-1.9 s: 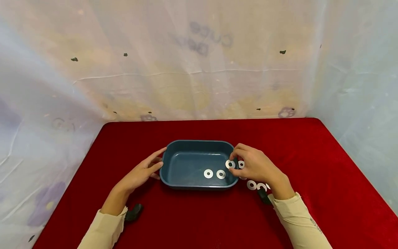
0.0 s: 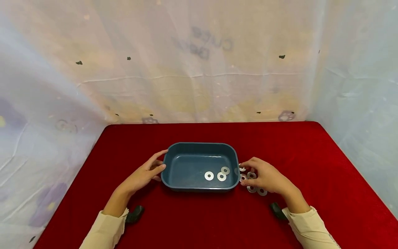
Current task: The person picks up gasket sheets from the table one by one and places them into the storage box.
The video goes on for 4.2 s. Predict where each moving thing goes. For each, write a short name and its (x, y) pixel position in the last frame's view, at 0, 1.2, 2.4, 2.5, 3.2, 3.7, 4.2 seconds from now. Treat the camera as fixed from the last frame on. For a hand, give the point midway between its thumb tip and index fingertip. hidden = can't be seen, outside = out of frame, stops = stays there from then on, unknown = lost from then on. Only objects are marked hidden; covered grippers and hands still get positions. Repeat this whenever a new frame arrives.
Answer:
silver metal washer: (242, 168) (243, 168) (242, 168) (242, 169) (243, 169) (246, 166) (250, 164)

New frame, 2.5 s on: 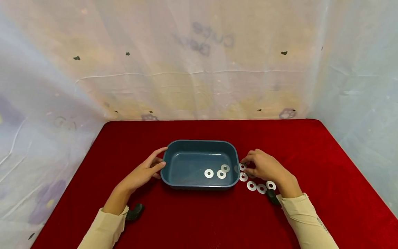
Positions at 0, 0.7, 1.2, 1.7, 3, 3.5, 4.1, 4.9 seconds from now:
silver metal washer: (242, 167) (243, 167) (246, 165) (250, 162) (254, 158) (255, 157) (258, 155) (255, 154)
right hand: (242, 169) (242, 170) (246, 167) (249, 165) (254, 160) (255, 159) (258, 157) (255, 155)

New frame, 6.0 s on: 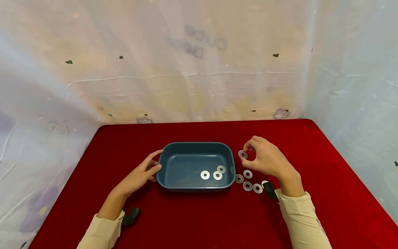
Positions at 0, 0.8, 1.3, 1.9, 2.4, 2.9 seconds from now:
silver metal washer: (243, 155) (237, 157) (231, 158) (227, 161) (223, 163) (217, 170)
right hand: (242, 157) (237, 158) (231, 160) (226, 163) (222, 167) (216, 172)

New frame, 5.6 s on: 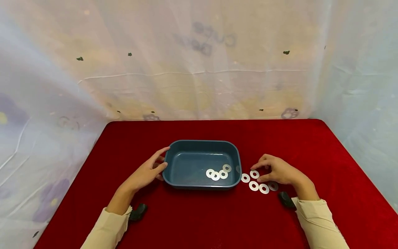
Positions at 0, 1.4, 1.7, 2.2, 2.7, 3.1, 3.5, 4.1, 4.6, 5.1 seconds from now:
silver metal washer: (254, 174) (257, 176) (258, 176) (258, 177) (258, 176) (258, 176) (258, 177) (260, 170) (260, 166) (264, 163)
right hand: (252, 177) (254, 179) (255, 179) (256, 179) (257, 179) (257, 179) (257, 179) (260, 172) (261, 169) (264, 165)

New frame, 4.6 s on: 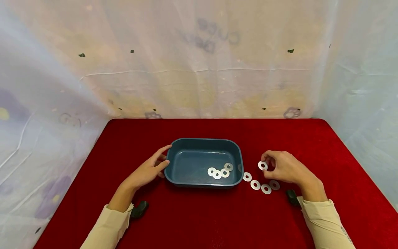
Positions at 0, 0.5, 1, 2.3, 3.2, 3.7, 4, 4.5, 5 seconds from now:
silver metal washer: (262, 165) (266, 162) (269, 159) (267, 154) (253, 152) (251, 153) (250, 153) (247, 154) (244, 155)
right hand: (263, 168) (266, 165) (268, 161) (267, 156) (252, 155) (251, 155) (249, 155) (247, 156) (243, 156)

